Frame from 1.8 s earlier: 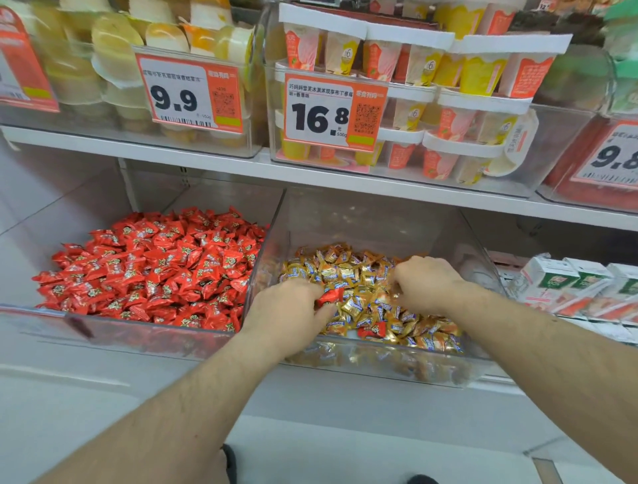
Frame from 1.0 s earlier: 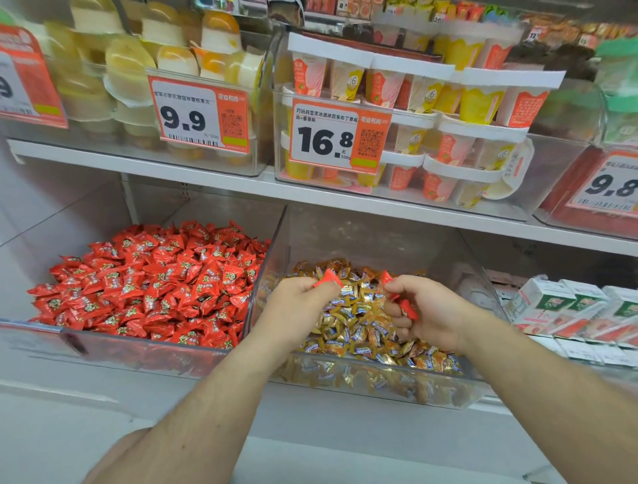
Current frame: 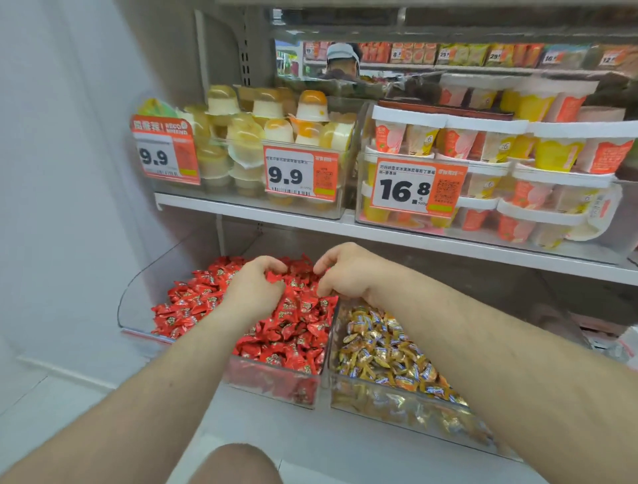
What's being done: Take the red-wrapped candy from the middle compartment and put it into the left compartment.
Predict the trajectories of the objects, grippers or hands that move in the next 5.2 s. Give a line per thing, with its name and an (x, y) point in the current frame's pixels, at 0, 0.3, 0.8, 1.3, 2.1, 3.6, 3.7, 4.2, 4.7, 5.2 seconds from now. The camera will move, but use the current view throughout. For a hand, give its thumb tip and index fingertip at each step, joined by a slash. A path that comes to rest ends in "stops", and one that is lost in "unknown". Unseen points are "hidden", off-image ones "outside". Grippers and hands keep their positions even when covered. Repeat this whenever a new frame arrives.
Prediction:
red-wrapped candy: (273, 276) (289, 290) hidden hidden hidden hidden hidden hidden hidden hidden
red-wrapped candy: hidden hidden hidden hidden hidden (371, 292) (363, 295) (355, 289) (365, 295) (396, 309)
left hand: (279, 283)/(286, 267) (301, 293)/(298, 266) (338, 319)/(348, 313) (336, 322)/(351, 313) (336, 324)/(349, 313) (366, 292)/(380, 276) (360, 296)/(373, 284) (351, 295)/(364, 280) (360, 298)/(372, 286) (385, 310)/(404, 297)
right hand: (318, 297)/(312, 280) (355, 291)/(344, 291) (402, 375)/(385, 381) (381, 357)/(344, 323) (368, 346)/(388, 335) (410, 337)/(404, 300) (389, 352)/(387, 311) (364, 353)/(355, 313) (411, 290)/(420, 305) (435, 312)/(447, 338)

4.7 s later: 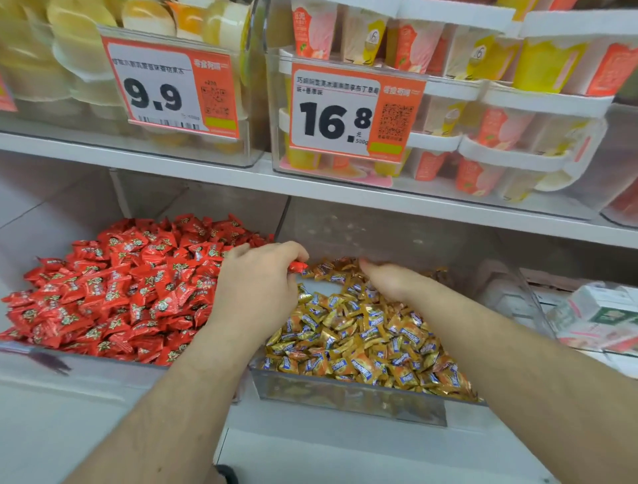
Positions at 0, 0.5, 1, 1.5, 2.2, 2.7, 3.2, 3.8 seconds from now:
red-wrapped candy: (297, 266) (334, 282) hidden hidden hidden hidden hidden hidden
left hand: (290, 270)/(305, 254) (321, 285)/(345, 266) (352, 348)/(360, 326) (299, 320)/(322, 310) (365, 306)/(386, 295) (362, 338)/(383, 350) (380, 337)/(411, 342) (356, 308)/(388, 268)
right hand: (356, 253)/(368, 268) (382, 279)/(395, 306) (389, 310)/(375, 301) (375, 338)/(352, 308) (455, 361)/(429, 364) (439, 312)/(442, 322) (437, 265)/(428, 306) (437, 314)/(421, 298)

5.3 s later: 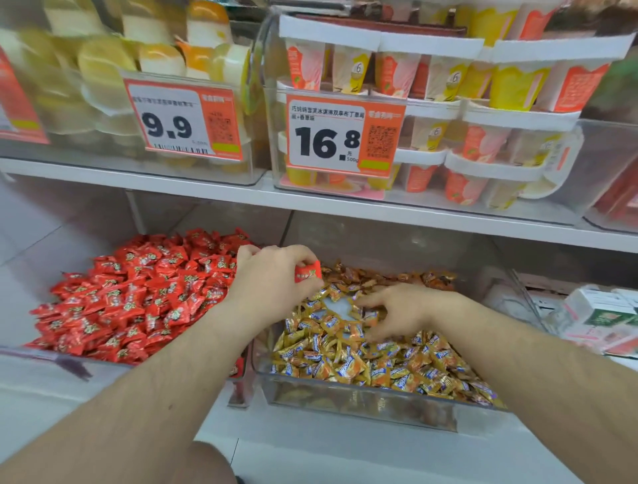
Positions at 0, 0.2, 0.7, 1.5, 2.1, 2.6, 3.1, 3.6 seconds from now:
red-wrapped candy: (307, 271) (251, 257) hidden hidden hidden hidden hidden hidden
clear bin of gold-wrapped candies: (377, 329) (377, 329) (377, 329) (386, 303) (384, 313) (381, 321) stops
clear bin of red-wrapped candies: (140, 299) (140, 299) (140, 299) (140, 299) (140, 299) (151, 308) (170, 281) (178, 280)
left hand: (326, 272)/(320, 258) (271, 256)/(260, 244) (337, 345)/(336, 324) (354, 327)/(366, 321) (293, 347)/(318, 328) (109, 390)/(121, 359) (136, 323)/(142, 314) (153, 326)/(159, 313)
right hand: (362, 335)/(352, 298) (350, 306)/(348, 285) (375, 325)/(393, 345) (448, 345)/(456, 339) (420, 368)/(403, 344) (198, 412)/(213, 394) (196, 320)/(212, 317) (216, 331)/(221, 319)

